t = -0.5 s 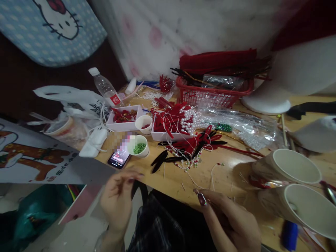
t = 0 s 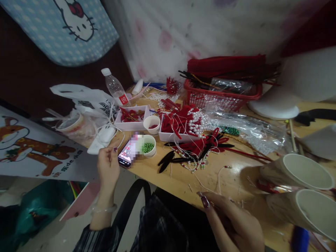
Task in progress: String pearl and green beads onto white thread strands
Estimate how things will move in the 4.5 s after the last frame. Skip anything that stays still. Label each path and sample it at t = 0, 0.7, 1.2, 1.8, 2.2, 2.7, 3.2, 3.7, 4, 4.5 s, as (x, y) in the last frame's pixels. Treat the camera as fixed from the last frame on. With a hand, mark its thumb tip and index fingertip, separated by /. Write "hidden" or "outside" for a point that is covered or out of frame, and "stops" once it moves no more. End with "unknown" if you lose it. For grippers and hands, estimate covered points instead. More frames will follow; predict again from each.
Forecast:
white thread strand with beads: (219, 183) (215, 187) (215, 186) (216, 185) (215, 185) (216, 184) (218, 188) (223, 189) stops
right hand: (206, 204)/(199, 200) (199, 206)/(192, 201) (199, 202)/(191, 196) (204, 202)/(197, 198) (203, 201)/(197, 198) (204, 198)/(197, 196) (197, 206)/(190, 204) (204, 207)/(195, 202) stops

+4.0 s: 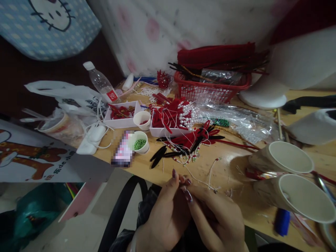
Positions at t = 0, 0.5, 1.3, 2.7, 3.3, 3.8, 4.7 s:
white thread strand with beads: (209, 179) (208, 178) (212, 177) (211, 175) (211, 171) (211, 171) (201, 180)
left hand: (178, 171)/(184, 179) (178, 170)/(181, 178) (188, 172)/(188, 174) (190, 183)/(188, 185) (194, 176)/(192, 186) (188, 176)/(185, 184) (146, 173)/(151, 180)
right hand: (191, 199)/(184, 194) (191, 198)/(182, 193) (193, 195)/(184, 190) (194, 192)/(184, 189) (196, 189)/(188, 185) (197, 188)/(191, 189) (230, 157)/(230, 149)

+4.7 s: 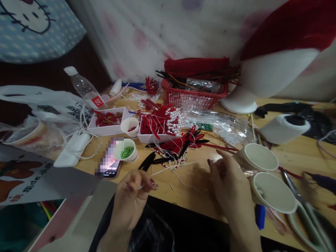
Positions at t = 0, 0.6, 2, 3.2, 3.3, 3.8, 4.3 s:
white thread strand with beads: (188, 185) (205, 181) (193, 181) (186, 184) stops
left hand: (132, 183)/(138, 190) (180, 193)/(177, 197) (123, 122)/(120, 119) unknown
right hand: (213, 160)/(213, 152) (180, 200)/(171, 206) (200, 179)/(193, 176) (198, 182)/(191, 180) stops

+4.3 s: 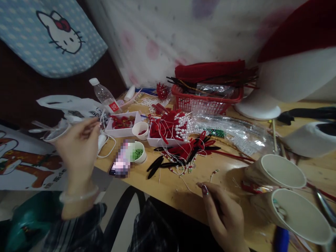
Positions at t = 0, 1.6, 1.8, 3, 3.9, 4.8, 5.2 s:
white thread strand with beads: (193, 193) (212, 181) (213, 182) (208, 179) (207, 181) (191, 180) (197, 181)
left hand: (100, 127)/(98, 118) (186, 179)/(194, 178) unknown
right hand: (205, 192)/(198, 189) (201, 196)/(193, 196) (201, 197)/(192, 197) (197, 195)/(188, 197) (198, 194)/(190, 194) (212, 180)/(207, 177) (188, 202)/(178, 206)

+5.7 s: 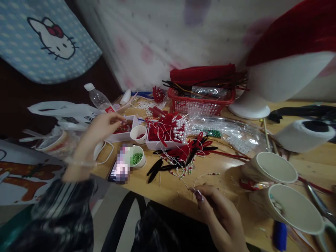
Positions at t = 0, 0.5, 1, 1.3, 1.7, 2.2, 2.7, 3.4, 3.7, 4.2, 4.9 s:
white thread strand with beads: (194, 183) (196, 189) (197, 189) (197, 190) (198, 192) (198, 192) (198, 184) (197, 180) (197, 181) (197, 183) (196, 183)
left hand: (124, 124)/(126, 123) (136, 124)/(135, 121) (132, 126)/(130, 124) (130, 123)/(128, 123) (128, 124)/(129, 124) (126, 116)/(125, 117) (166, 176)/(169, 183) (190, 181)/(191, 182) (190, 181)/(192, 185) (194, 190)/(191, 192) (193, 188)/(190, 193)
right hand: (198, 196)/(190, 196) (208, 194)/(199, 190) (208, 195)/(201, 193) (208, 197)/(201, 194) (206, 203)/(198, 197) (206, 202)/(198, 198) (201, 198)/(195, 201) (194, 197)/(189, 200) (194, 198)/(190, 203) stops

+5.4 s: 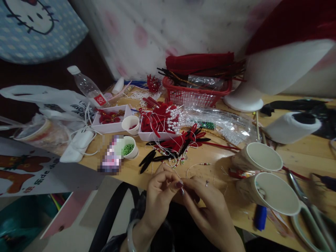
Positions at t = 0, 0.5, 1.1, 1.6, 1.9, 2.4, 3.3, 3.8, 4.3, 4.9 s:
white thread strand with beads: (187, 172) (187, 172) (186, 170) (176, 186) (184, 175) (188, 173) (187, 176) (186, 173) (185, 177) (188, 180)
left hand: (182, 179)/(180, 189) (182, 180)/(180, 188) (180, 177)/(178, 186) (73, 251)/(112, 239) (150, 184)/(150, 196) (179, 188)/(180, 192) (121, 113)/(118, 114) (125, 118)/(122, 115) (125, 115)/(123, 112) (83, 107)/(97, 118)
right hand: (184, 189)/(178, 187) (187, 186)/(177, 183) (189, 184)/(181, 184) (208, 165)/(206, 165) (212, 165)/(209, 160) (182, 190)/(172, 194) (192, 176)/(187, 173) (192, 176)/(187, 172) (192, 178)/(186, 174) (193, 179)/(188, 177)

